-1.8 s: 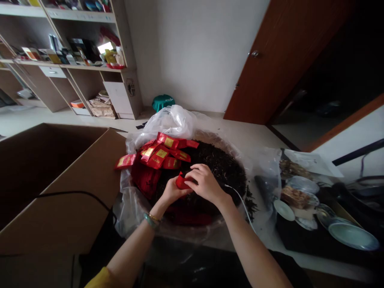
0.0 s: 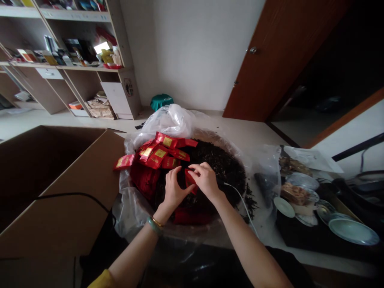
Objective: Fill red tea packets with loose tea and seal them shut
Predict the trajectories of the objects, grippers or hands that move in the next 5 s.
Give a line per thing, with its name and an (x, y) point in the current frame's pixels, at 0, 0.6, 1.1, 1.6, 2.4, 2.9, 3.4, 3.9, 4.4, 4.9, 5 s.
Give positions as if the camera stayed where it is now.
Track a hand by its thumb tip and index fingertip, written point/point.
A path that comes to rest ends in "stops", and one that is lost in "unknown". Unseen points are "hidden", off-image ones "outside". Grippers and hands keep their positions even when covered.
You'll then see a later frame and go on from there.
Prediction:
red tea packet with gold label: (190, 181) (188, 186) (188, 189) (187, 189) (185, 189) (185, 189) (184, 187) (183, 187) (183, 189) (184, 186) (184, 186)
left hand: (192, 184)/(183, 168) (186, 185)/(190, 181) (183, 186)/(186, 192) (181, 184)/(184, 185) (179, 185)/(182, 186) (185, 185)/(186, 186) (182, 183)/(184, 180) (182, 189)/(182, 183) (183, 187)/(185, 172) (184, 180)/(181, 177) (183, 177)/(180, 175)
right hand: (190, 171)/(187, 168) (192, 178)/(186, 172) (194, 181)/(184, 171) (194, 186)/(190, 185) unknown

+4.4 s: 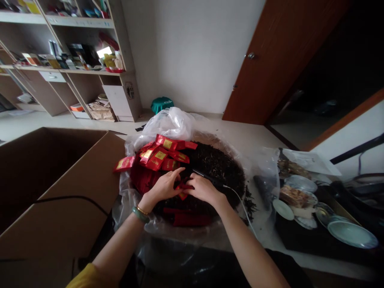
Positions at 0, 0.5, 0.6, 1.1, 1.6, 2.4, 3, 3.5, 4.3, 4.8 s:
red tea packet with gold label: (183, 191) (184, 187) (184, 187) (184, 190) (182, 183) (186, 190) (184, 188) (182, 187) (182, 195) (183, 197)
left hand: (183, 189)/(185, 174) (184, 182)/(181, 179) (183, 179)/(180, 177) (185, 175)/(185, 178) (192, 189)/(188, 180) (192, 201)/(185, 194) unknown
right hand: (184, 191)/(185, 189) (187, 181)/(186, 172) (188, 178)/(188, 170) (188, 176)/(189, 178) (188, 173)/(186, 173) (192, 190)/(186, 187) (194, 182)/(190, 177) (183, 188)/(182, 186) (186, 178)/(190, 179) (185, 180)/(187, 180)

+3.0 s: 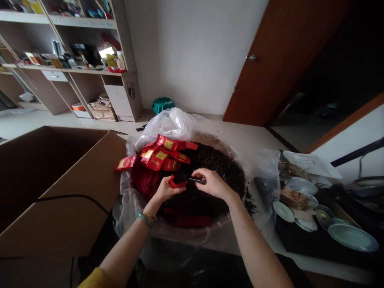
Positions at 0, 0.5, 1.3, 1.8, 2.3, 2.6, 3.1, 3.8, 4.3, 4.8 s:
red tea packet with gold label: (185, 188) (183, 187) (183, 195) (184, 197) (188, 188) (186, 188) (185, 194) (183, 193) (182, 194) (184, 196)
black corded heat sealer: (221, 185) (221, 185) (221, 185) (221, 185) (221, 185) (221, 185) (221, 185) (207, 180) (194, 176) (193, 179)
right hand: (195, 183)/(191, 178) (184, 188)/(183, 187) (187, 178)/(191, 179) (186, 181)/(188, 181) (193, 173)/(197, 178) (190, 176)/(194, 180) (188, 179)/(189, 181) (200, 182)/(200, 173) (195, 182)/(192, 172) (192, 182)/(186, 178)

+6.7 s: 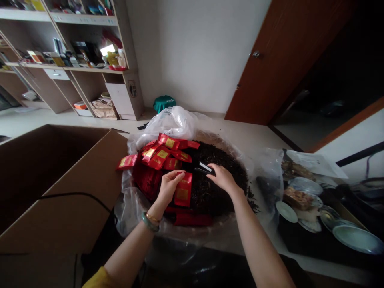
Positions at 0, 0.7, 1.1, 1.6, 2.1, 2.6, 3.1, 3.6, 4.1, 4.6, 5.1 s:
red tea packet with gold label: (184, 189) (190, 192) (184, 153) (193, 161) stops
red tea packet with gold label: (175, 210) (175, 210) (175, 210) (176, 205) (187, 183) (187, 187) (184, 185) (188, 178) (187, 181) (184, 184) (180, 183)
black corded heat sealer: (209, 170) (225, 181) stops
left hand: (184, 174)/(184, 173) (186, 173)/(188, 176) (168, 151)/(164, 148) (177, 169)/(177, 166) (188, 179)/(189, 180) (189, 180)/(189, 177) (184, 181)/(185, 182) (185, 184)/(185, 170) (186, 185)/(184, 172) (183, 189)/(183, 174) (177, 186)/(179, 176)
right hand: (209, 174)/(206, 166) (193, 170)/(191, 174) (186, 187)/(185, 190) (181, 200)/(179, 205) (192, 175)/(190, 160) (192, 173)/(186, 165) (189, 177)/(191, 181) (187, 176)/(186, 175) (184, 177)/(181, 178) (188, 175)/(178, 181) (200, 162)/(189, 173)

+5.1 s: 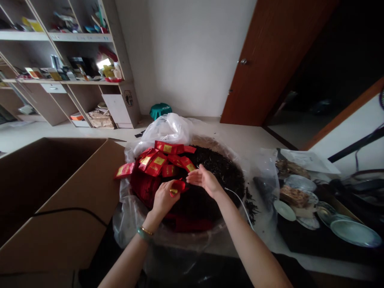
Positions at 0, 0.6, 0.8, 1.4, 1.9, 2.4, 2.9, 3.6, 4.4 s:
red tea packet with gold label: (178, 188) (179, 190) (177, 190) (176, 193) (178, 194) (180, 199) (176, 198) (182, 190) (181, 189)
left hand: (175, 192)/(177, 182) (177, 193)/(181, 180) (176, 194)/(180, 180) (173, 191)/(180, 178) (176, 186)/(180, 185) (179, 187)/(184, 188) (175, 187)/(179, 186) (178, 185)/(182, 183) (178, 186)/(180, 186)
right hand: (196, 166)/(186, 178) (184, 209)/(180, 194) (183, 210)/(179, 194) (184, 187)/(183, 181) (198, 169)/(197, 167) (195, 168)/(191, 169) (183, 187)/(178, 182) (186, 180)/(179, 174) (187, 189)/(187, 190)

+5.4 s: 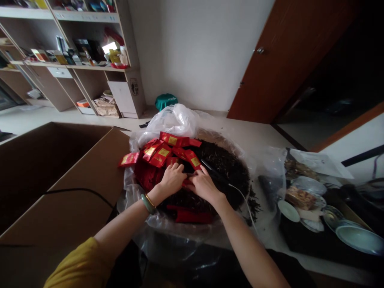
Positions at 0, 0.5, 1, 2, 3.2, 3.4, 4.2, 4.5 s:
left hand: (183, 180)/(185, 180) (185, 185)/(187, 170) (189, 188)/(182, 176) (187, 189)/(182, 177) (187, 189)/(181, 175) (188, 190)/(182, 175) (185, 189)/(186, 182) (180, 181)/(184, 178)
right hand: (187, 183)/(188, 184) (186, 181)/(185, 183) (187, 172)/(182, 172) (193, 191)/(188, 187) (190, 177)/(181, 169) (186, 179)/(180, 179) (191, 183)/(188, 185) (191, 180)/(188, 181)

